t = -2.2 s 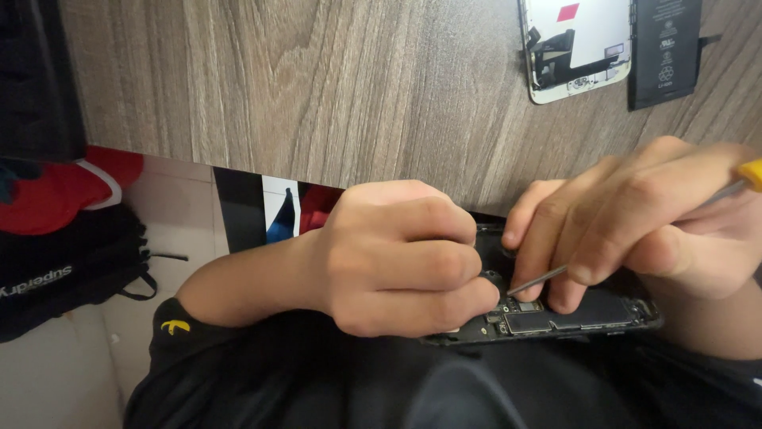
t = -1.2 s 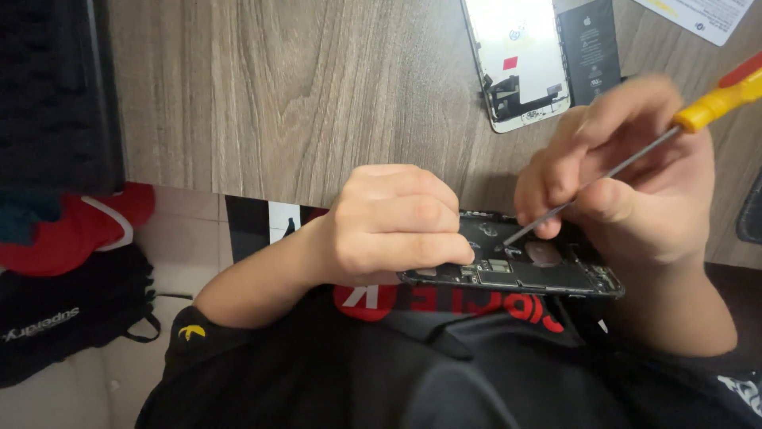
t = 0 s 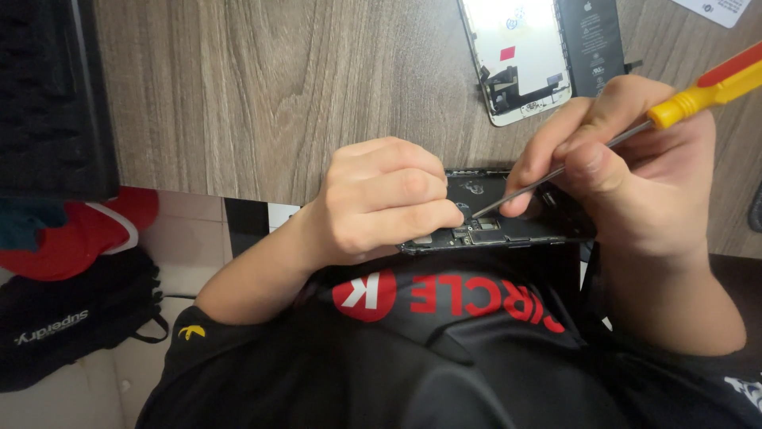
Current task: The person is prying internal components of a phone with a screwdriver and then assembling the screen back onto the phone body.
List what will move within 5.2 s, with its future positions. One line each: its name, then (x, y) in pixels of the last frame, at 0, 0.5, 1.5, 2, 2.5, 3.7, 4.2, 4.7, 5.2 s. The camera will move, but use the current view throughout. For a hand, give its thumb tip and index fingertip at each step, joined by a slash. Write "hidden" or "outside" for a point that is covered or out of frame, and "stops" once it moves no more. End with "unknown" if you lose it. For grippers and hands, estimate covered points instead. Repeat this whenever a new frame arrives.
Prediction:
right hand: (574, 153)/(580, 164) (573, 153)/(580, 163) (576, 159)/(584, 172) (576, 164)/(580, 174) (579, 161)/(587, 173) stops

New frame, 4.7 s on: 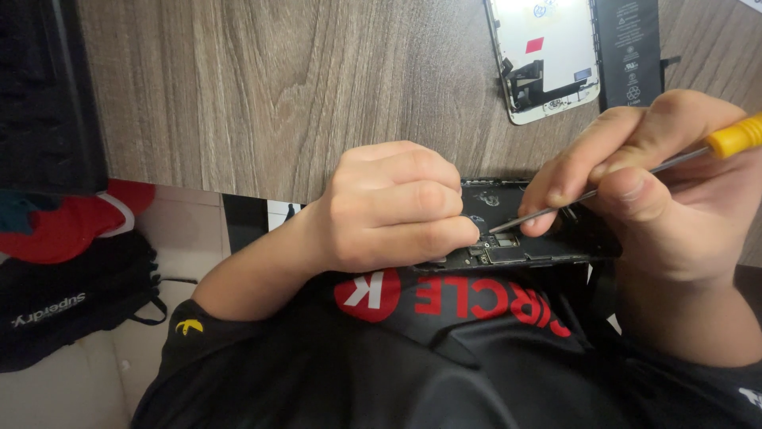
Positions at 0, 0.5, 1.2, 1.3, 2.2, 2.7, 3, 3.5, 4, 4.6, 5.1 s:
yellow-handled screwdriver: (710, 147) (710, 147) (711, 150) (711, 150) (718, 148) (713, 155) (712, 156) (708, 157) outside (744, 216) (728, 223)
black open phone body: (510, 225) (510, 225) (510, 228) (510, 228) (511, 227) (511, 227) (510, 229) (510, 228) (516, 188) (571, 147) (564, 170)
left hand: (462, 223)/(462, 228) (462, 219)/(461, 229) (463, 216)/(464, 230) (464, 216)/(463, 230) (462, 222)/(470, 226) (461, 223)/(479, 224) (463, 227)/(479, 226) (467, 223)/(478, 228) (452, 232)/(473, 241) (433, 279)/(449, 251) (489, 259)/(508, 154)
right hand: (621, 177)/(609, 186) (621, 178)/(606, 188) (621, 183)/(609, 189) (621, 182)/(611, 189) (627, 184)/(613, 188) (626, 189)/(615, 188) (622, 189)/(614, 188) (619, 191)/(611, 189) outside (650, 147)/(608, 129) (631, 157)/(589, 155)

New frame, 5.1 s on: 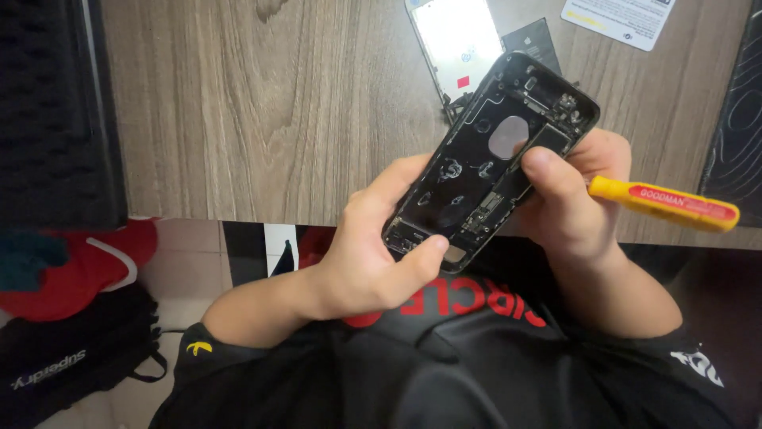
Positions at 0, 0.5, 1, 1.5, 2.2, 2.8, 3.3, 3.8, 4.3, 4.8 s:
yellow-handled screwdriver: (610, 188) (580, 207) (568, 213) (662, 145) (651, 107) (634, 111) stops
black open phone body: (491, 163) (480, 168) (471, 172) (365, 122) (371, 110) (375, 115) (379, 120) (378, 120) (386, 123) (396, 124)
black phone battery: (532, 45) (532, 45) (532, 45) (532, 45) (532, 45) (551, 83) (558, 89) (552, 94) (513, 126) (368, 161)
left hand: (441, 235)/(447, 155) (455, 224)/(448, 196) (451, 220)/(451, 188) (371, 171)/(373, 111) (360, 144)/(391, 95) (371, 152)/(390, 96) (369, 152)/(387, 95) (368, 149)/(395, 100) (367, 145)/(404, 97) (377, 150)/(395, 105)
right hand: (537, 149)/(513, 153) (515, 165)/(492, 158) (500, 173)/(479, 165) (630, 102)/(628, 89) (688, 93)/(671, 51) (571, 95)/(584, 95) (588, 99)/(595, 91) (575, 106)/(589, 84) (552, 131)/(596, 127) (423, 175)/(441, 195)

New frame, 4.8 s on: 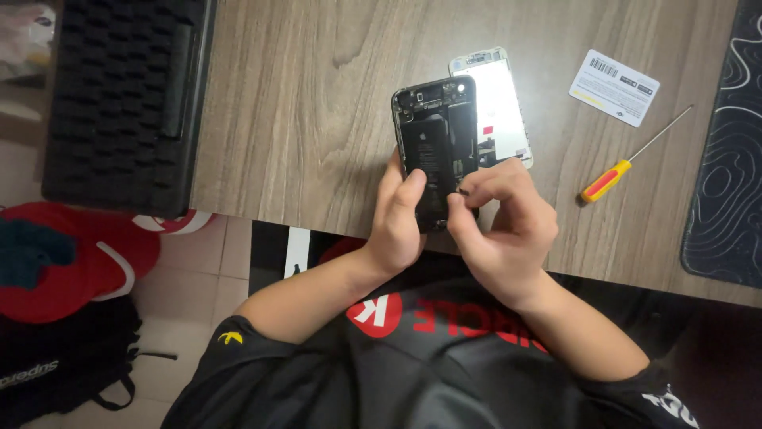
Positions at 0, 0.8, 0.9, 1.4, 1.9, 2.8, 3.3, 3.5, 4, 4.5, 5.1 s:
black open phone body: (436, 153) (437, 153) (434, 153) (431, 153) (437, 154) (440, 156) (447, 154) (453, 151) (455, 153) (461, 173) (465, 178)
black phone battery: (430, 164) (426, 157) (424, 158) (422, 158) (428, 160) (431, 163) (434, 160) (440, 157) (440, 159) (445, 187) (448, 192)
left hand: (419, 170)/(436, 138) (426, 164)/(437, 138) (424, 163)/(435, 138) (418, 159)/(431, 135) (422, 166)/(435, 139) (447, 204)/(434, 141) (444, 204)/(422, 128) (449, 203)/(418, 123) (449, 207)/(416, 127) (449, 218)/(417, 163) (450, 217)/(429, 164)
right hand: (457, 192)/(472, 208) (438, 187)/(447, 176) (441, 188)/(451, 172) (472, 181)/(480, 169) (468, 179)/(480, 170) (469, 182)/(486, 176) (470, 182)/(488, 176) (476, 180)/(495, 174) (474, 182)/(495, 179) (473, 195)/(512, 189) (467, 197)/(509, 181)

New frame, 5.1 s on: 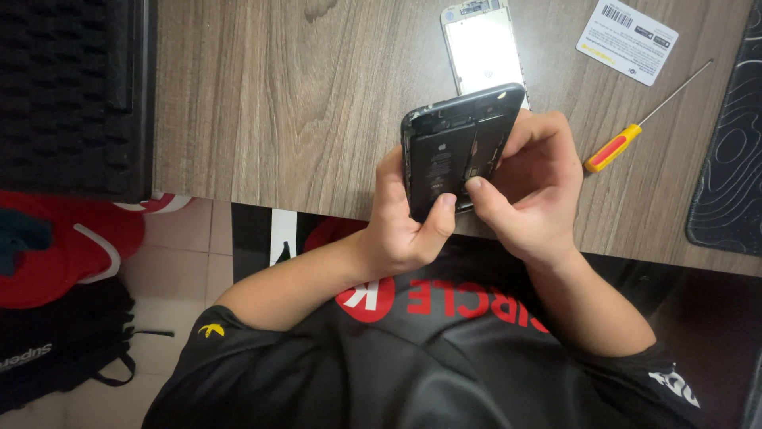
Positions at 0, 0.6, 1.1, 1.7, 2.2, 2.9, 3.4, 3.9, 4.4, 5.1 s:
black open phone body: (460, 151) (469, 130) (470, 130) (464, 126) (429, 112) (436, 124) (403, 114) (419, 120) (422, 117) (451, 130)
black phone battery: (441, 168) (452, 132) (452, 132) (448, 127) (413, 113) (423, 122) (393, 111) (411, 115) (412, 111) (438, 126)
white phone screen assembly: (483, 52) (483, 52) (483, 52) (483, 52) (483, 52) (483, 52) (495, 69) (502, 74) (513, 62) (528, 65)
left hand: (443, 195)/(419, 136) (450, 165)/(436, 87) (451, 168)/(437, 90) (448, 161)/(431, 88) (442, 146)/(427, 95) (440, 151)/(432, 100) (404, 145)/(359, 54) (414, 192)/(385, 99) (399, 212)/(415, 153) (451, 221)/(443, 210)
right hand: (462, 174)/(510, 155) (472, 159)/(473, 118) (473, 163)/(473, 123) (474, 158)/(477, 118) (595, 139)/(601, 122) (484, 133)/(504, 114) (477, 149)/(510, 98) (480, 151)/(510, 103) (489, 151)/(511, 120) (545, 161)/(533, 133)

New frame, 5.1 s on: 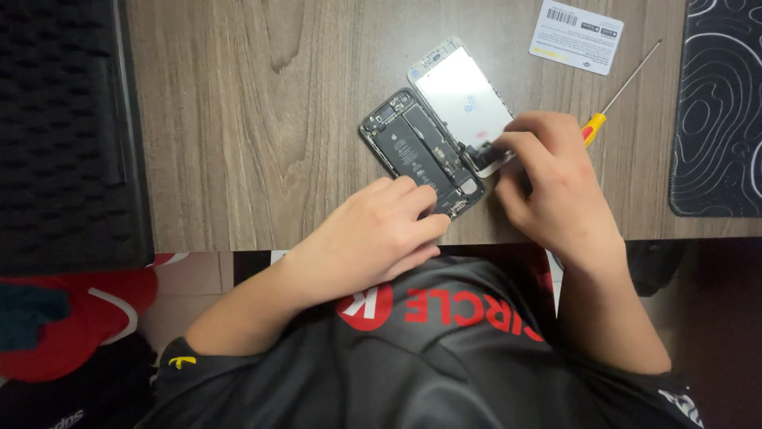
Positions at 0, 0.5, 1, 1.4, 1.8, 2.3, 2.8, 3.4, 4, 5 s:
black phone battery: (407, 153) (436, 185) (439, 185) (436, 185) hidden hidden hidden hidden hidden hidden
white phone screen assembly: (463, 104) (454, 98) (460, 100) (458, 102) (457, 102) (456, 101) (454, 100) (451, 99) (449, 98) (446, 96)
left hand: (436, 239)/(426, 230) (441, 195)/(450, 135) (442, 194)/(453, 153) (443, 195)/(451, 148) (441, 197)/(450, 152) (441, 196)/(448, 153) (437, 196)/(446, 156) (435, 194)/(440, 167) (435, 196)/(439, 163) (478, 179)/(441, 175)
right hand: (514, 166)/(498, 143) (475, 158)/(474, 133) (496, 158)/(492, 154) (484, 168)/(477, 157) (463, 154)/(472, 143) (467, 151)/(471, 153) (468, 159)/(473, 167) (456, 164)/(471, 164) (460, 166)/(473, 176) (459, 167)/(464, 175)

